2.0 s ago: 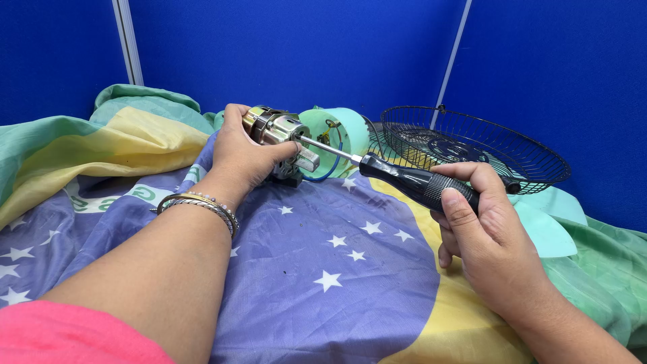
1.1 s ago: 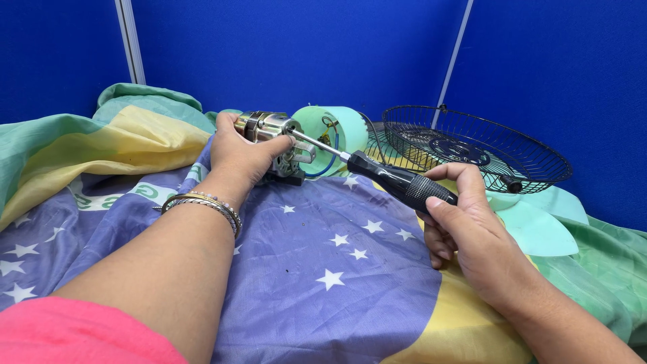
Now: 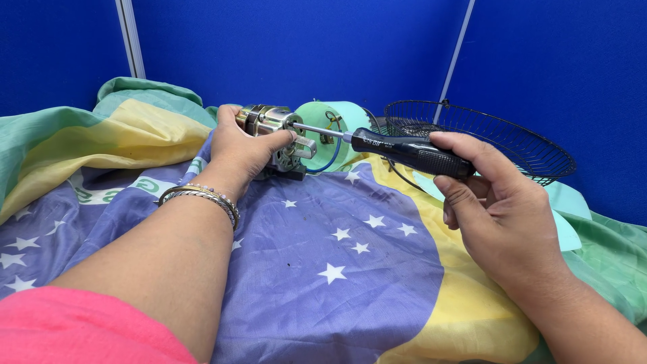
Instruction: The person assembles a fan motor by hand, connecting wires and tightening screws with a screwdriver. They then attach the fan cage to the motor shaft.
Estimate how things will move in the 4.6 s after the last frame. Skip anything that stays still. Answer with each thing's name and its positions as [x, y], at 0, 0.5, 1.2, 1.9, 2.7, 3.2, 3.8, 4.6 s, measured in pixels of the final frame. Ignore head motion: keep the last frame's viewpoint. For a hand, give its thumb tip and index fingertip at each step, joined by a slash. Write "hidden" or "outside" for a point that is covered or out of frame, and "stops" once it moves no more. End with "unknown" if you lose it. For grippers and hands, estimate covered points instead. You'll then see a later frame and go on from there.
metal fan motor with bracket: [271, 129] [273, 128] [273, 128] [271, 129] [269, 130] [263, 130] [258, 118] [291, 111]
black-handled screwdriver: [388, 147] [390, 140] [390, 153] [380, 148] [378, 160] [390, 161] [378, 190] [363, 200]
left hand: [291, 138]/[248, 111] [295, 139]/[249, 110] [295, 140]/[249, 111] [291, 137]/[247, 115] [291, 138]/[245, 112] [283, 129]/[237, 115] [256, 94]/[252, 109] [278, 80]/[293, 97]
right hand: [437, 183]/[435, 139] [446, 162]/[449, 126] [456, 158]/[439, 167] [424, 182]/[434, 137] [423, 172]/[419, 179] [438, 177]/[440, 160] [411, 196]/[416, 187] [375, 191]/[399, 138]

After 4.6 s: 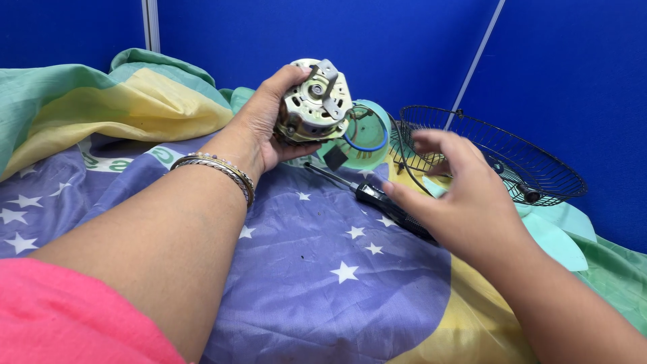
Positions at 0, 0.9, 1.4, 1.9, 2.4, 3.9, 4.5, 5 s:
metal fan motor with bracket: [313, 101] [348, 121] [350, 120] [353, 121] [351, 122] [318, 90] [298, 76] [297, 80]
mint green plastic motor cover: [361, 135] hidden hidden hidden hidden [370, 122] [350, 127] [351, 128]
left hand: [306, 67]/[316, 87] [352, 92]/[355, 108] [354, 86]/[355, 106] [370, 120]/[364, 114] [347, 75]/[365, 109] [312, 46]/[329, 66] [283, 31]/[306, 50] [282, 37]/[301, 53]
right hand: [392, 192]/[420, 141] [367, 148]/[376, 116] [370, 147]/[377, 115] [379, 147]/[382, 111] [375, 149]/[379, 108] [317, 194]/[302, 165] [245, 203]/[227, 197] [260, 189]/[258, 184]

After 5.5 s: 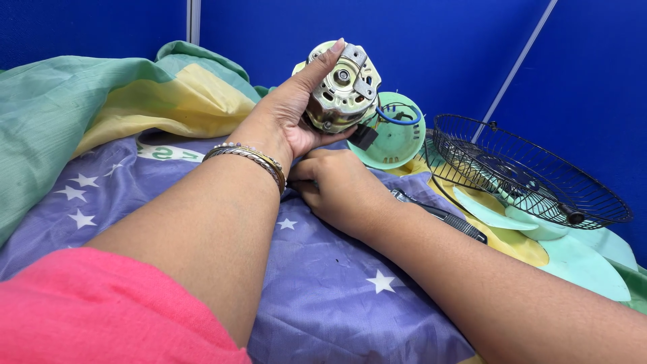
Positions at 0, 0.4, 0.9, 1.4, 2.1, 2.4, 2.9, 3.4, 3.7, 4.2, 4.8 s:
metal fan motor with bracket: [340, 87] [340, 89] [354, 112] [363, 126] stops
mint green plastic motor cover: [388, 130] [388, 130] [400, 132] [412, 122] [418, 117] stops
left hand: [337, 42]/[348, 63] [337, 47]/[348, 66] [358, 69]/[361, 91] [379, 90]/[369, 112] [381, 91]/[371, 114] [383, 92]/[369, 114] [383, 90]/[367, 116] [382, 89]/[370, 114] [383, 91]/[371, 114] [379, 87]/[369, 110] [375, 91]/[369, 114]
right hand: [301, 186]/[287, 182] [312, 185]/[299, 177] [396, 141]/[397, 128] [395, 146]/[395, 136] [394, 142]/[393, 133] [393, 145]/[394, 137] [395, 139]/[394, 134] [397, 140]/[394, 133] [396, 139]/[393, 135] [392, 139]/[396, 119] [401, 135]/[399, 127]

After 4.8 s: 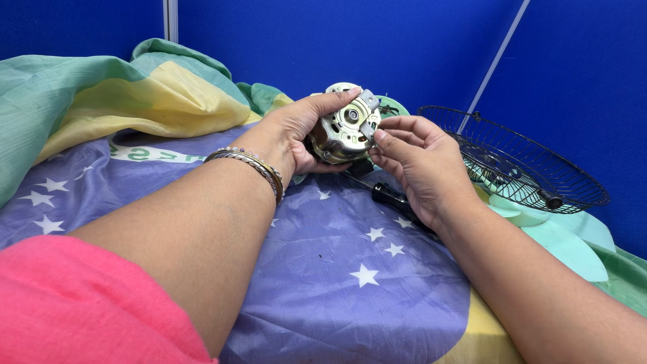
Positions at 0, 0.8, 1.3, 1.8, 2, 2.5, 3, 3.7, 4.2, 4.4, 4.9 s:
metal fan motor with bracket: [346, 123] [358, 110] [365, 111] [366, 114] [366, 111] [368, 112] [366, 108] [368, 107] [367, 105] [365, 104] [361, 99]
left hand: [353, 88]/[349, 112] [383, 140]/[337, 91] [383, 150]/[365, 72] [375, 158]/[376, 83] [382, 148]/[375, 80] [386, 148]/[371, 81] [387, 142]/[370, 80] [383, 145]/[366, 79] [383, 141]/[371, 80] [377, 141]/[367, 81] [377, 132]/[362, 67]
right hand: [380, 132]/[378, 124] [395, 120]/[391, 105] [396, 122]/[387, 114] [393, 125]/[385, 116] [392, 120]/[384, 110] [391, 117]/[386, 114] [389, 121]/[388, 110] [401, 113]/[395, 114] [397, 116]/[388, 118] [398, 114]/[391, 115] [384, 128]/[384, 125]

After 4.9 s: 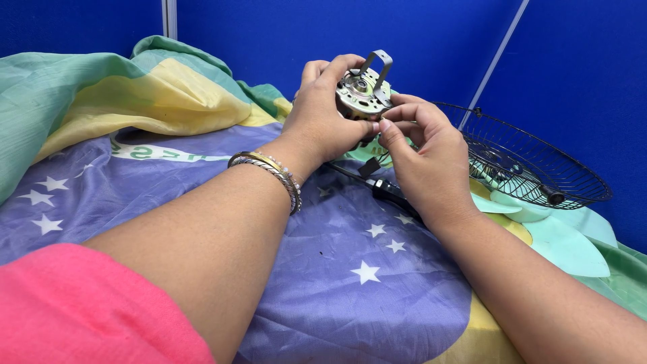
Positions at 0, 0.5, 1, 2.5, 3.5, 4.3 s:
small metal screw: [380, 119] [377, 116] [376, 116] [384, 114] [381, 113] [380, 104]
left hand: [377, 129]/[361, 62] [373, 128]/[361, 62] [372, 130]/[363, 65] [382, 140]/[371, 72] [383, 135]/[370, 68] [383, 136]/[367, 69]
right hand: [385, 124]/[385, 122] [379, 122]/[379, 117] [379, 122]/[379, 116] [389, 118]/[388, 108] [387, 112]/[386, 108] [386, 106]/[384, 97]

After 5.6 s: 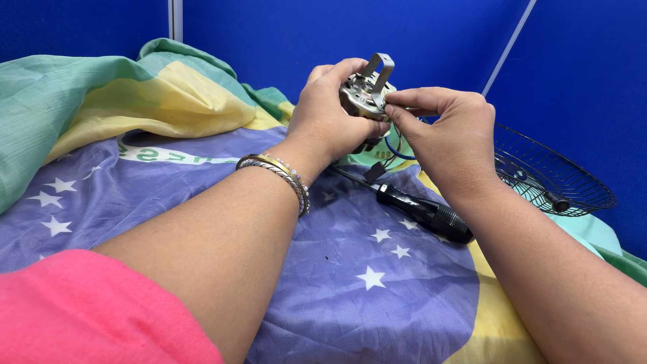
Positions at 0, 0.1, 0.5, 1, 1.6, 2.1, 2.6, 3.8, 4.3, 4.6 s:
metal fan motor with bracket: [365, 97] [365, 97] [363, 95] [363, 95] [366, 98] [369, 100] [369, 107] [373, 111] [369, 108] [368, 106]
small metal screw: [385, 103] [385, 103] [387, 139] [388, 184] [390, 240] hidden hidden [388, 121] stops
left hand: [388, 131]/[363, 63] [387, 130]/[362, 63] [385, 128]/[360, 65] [381, 125]/[358, 61] [382, 131]/[362, 65] [384, 134]/[366, 67] [383, 142]/[372, 73] [386, 147]/[378, 79] [385, 144]/[373, 77] [385, 139]/[371, 73]
right hand: [390, 109]/[390, 95] [390, 109]/[390, 95] [392, 106]/[393, 85] [374, 274]/[343, 226] [405, 242]/[381, 228] [401, 258]/[386, 242] [398, 159]/[397, 149] [395, 127]/[394, 115] [392, 129]/[387, 116] [391, 128]/[388, 111]

